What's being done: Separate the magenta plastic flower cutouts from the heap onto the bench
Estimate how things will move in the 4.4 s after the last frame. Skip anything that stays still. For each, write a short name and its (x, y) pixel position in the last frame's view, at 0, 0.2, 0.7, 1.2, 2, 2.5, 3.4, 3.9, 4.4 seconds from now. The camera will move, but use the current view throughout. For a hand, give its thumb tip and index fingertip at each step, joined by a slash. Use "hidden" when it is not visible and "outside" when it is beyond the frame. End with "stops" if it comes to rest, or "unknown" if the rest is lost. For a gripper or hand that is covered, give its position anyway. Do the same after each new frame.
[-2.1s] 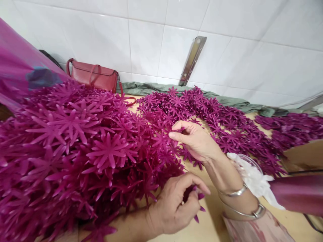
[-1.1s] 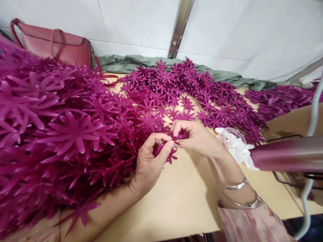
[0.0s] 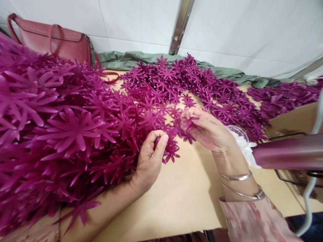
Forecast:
magenta plastic flower cutout: (157, 142) (159, 143) (182, 184) (194, 178) (193, 174) (200, 188) (197, 184) (197, 183) (195, 179)
magenta plastic flower cutout: (188, 124) (192, 119) hidden hidden hidden hidden hidden hidden hidden
magenta plastic flower cutout: hidden hidden hidden (189, 107) (185, 122) hidden hidden hidden hidden
magenta plastic flower cutout: hidden hidden hidden hidden hidden hidden (173, 141) (182, 132) (163, 133)
left hand: (168, 134)/(167, 141) (168, 137)/(165, 139) (186, 175)/(195, 176) (198, 184)/(204, 174) (203, 182)/(200, 178) (203, 195)/(205, 193) (204, 192)/(206, 190) (203, 192)/(204, 190) (205, 189)/(204, 187)
right hand: (188, 118)/(189, 120) (191, 110)/(193, 114) (170, 128)/(166, 115) (182, 112)/(183, 107) (184, 129)/(182, 126) (177, 136)/(178, 129) (176, 126)/(175, 122) (180, 129)/(186, 127) (169, 128)/(162, 120)

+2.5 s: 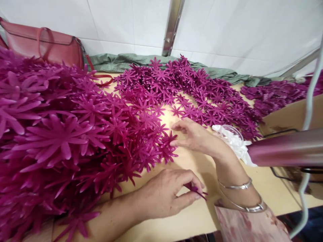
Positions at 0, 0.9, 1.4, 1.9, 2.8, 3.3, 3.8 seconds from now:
magenta plastic flower cutout: (196, 190) (193, 186) (193, 185) (191, 182) (193, 168) (166, 141) (163, 138)
magenta plastic flower cutout: hidden (168, 143) (176, 134) (157, 135) hidden hidden hidden
left hand: (199, 197)/(201, 196) (200, 195)/(202, 193) (199, 194)/(200, 192) (200, 192)/(200, 189) (193, 173)/(194, 164) (172, 141)/(167, 146) (165, 138)/(164, 146)
right hand: (172, 137)/(173, 130) (170, 127)/(170, 124) (174, 130)/(180, 128) (162, 131)/(156, 122) (166, 134)/(161, 129) (174, 146)/(165, 129) (166, 134)/(169, 136)

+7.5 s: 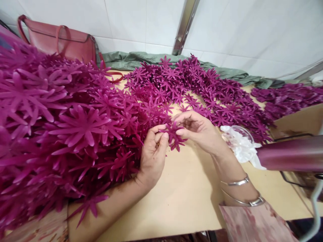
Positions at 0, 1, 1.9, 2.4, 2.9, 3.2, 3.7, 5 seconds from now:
magenta plastic flower cutout: hidden hidden hidden hidden (194, 117) (187, 114) (181, 127) (187, 114)
left hand: (172, 132)/(166, 128) (169, 131)/(165, 134) (169, 133)/(169, 129) (172, 132)/(170, 135) (172, 131)/(165, 135) (172, 132)/(165, 130) (176, 134)/(173, 130) (168, 132)/(168, 135)
right hand: (175, 132)/(177, 124) (184, 117)/(181, 124) (179, 121)/(177, 117) (172, 129)/(173, 135) (192, 111)/(188, 115) (189, 111)/(190, 118) (177, 120)/(185, 132) (185, 113)/(187, 113)

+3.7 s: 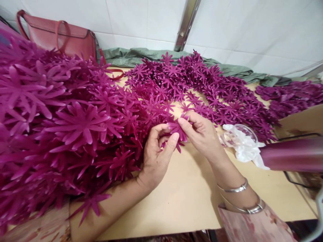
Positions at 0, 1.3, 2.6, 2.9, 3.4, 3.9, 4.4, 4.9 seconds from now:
magenta plastic flower cutout: (182, 125) (188, 112) (188, 112) hidden hidden hidden hidden hidden
magenta plastic flower cutout: hidden hidden hidden hidden hidden (197, 114) (180, 132) (190, 145)
left hand: (177, 132)/(173, 128) (169, 130)/(168, 134) (169, 134)/(168, 130) (179, 145)/(171, 128) (210, 188)/(225, 189) (203, 178)/(209, 164) (182, 137)/(176, 126) (189, 146)/(183, 142)
right hand: (178, 118)/(186, 130) (187, 111)/(188, 110) (184, 115)/(182, 117) (174, 128)/(170, 125) (194, 118)/(192, 114) (203, 109)/(200, 113) (182, 117)/(180, 123) (262, 140)/(249, 134)

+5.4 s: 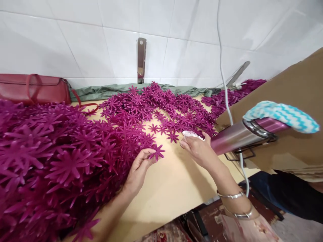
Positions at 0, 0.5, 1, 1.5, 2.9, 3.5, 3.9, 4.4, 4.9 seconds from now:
magenta plastic flower cutout: (157, 152) (158, 152) (157, 151) (157, 150) (159, 152) (159, 151) (164, 149) (159, 154) (159, 155)
left hand: (154, 156)/(154, 153) (155, 156)/(151, 147) (155, 159)/(152, 144) (154, 156)/(150, 143) (154, 157)/(151, 145) (155, 157)/(152, 144) (155, 156)/(153, 144) (157, 156)/(154, 148) (157, 158)/(154, 149)
right hand: (181, 140)/(183, 146) (178, 150)/(173, 139) (154, 177)/(152, 155) (160, 179)/(158, 157) (183, 144)/(181, 139) (164, 164)/(163, 149) (168, 155)/(166, 151) (182, 151)/(182, 141) (181, 141)/(185, 148)

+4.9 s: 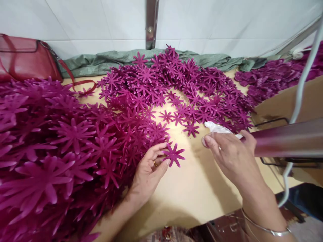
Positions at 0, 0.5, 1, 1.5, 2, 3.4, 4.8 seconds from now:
magenta plastic flower cutout: (174, 155) (173, 154) (175, 154) (175, 154) (174, 154) (169, 147) (167, 149)
magenta plastic flower cutout: hidden hidden hidden hidden hidden (193, 140) (191, 148)
left hand: (171, 159)/(166, 145) (170, 158)/(166, 144) (168, 157)/(167, 144) (167, 156)/(167, 145) (169, 158)/(167, 144) (166, 156)/(168, 150) (160, 152)/(161, 152)
right hand: (207, 139)/(209, 146) (185, 175)/(180, 155) (187, 174)/(187, 158) (185, 162)/(178, 159) (179, 161)/(178, 154) (206, 139)/(197, 137) (190, 146)/(190, 149)

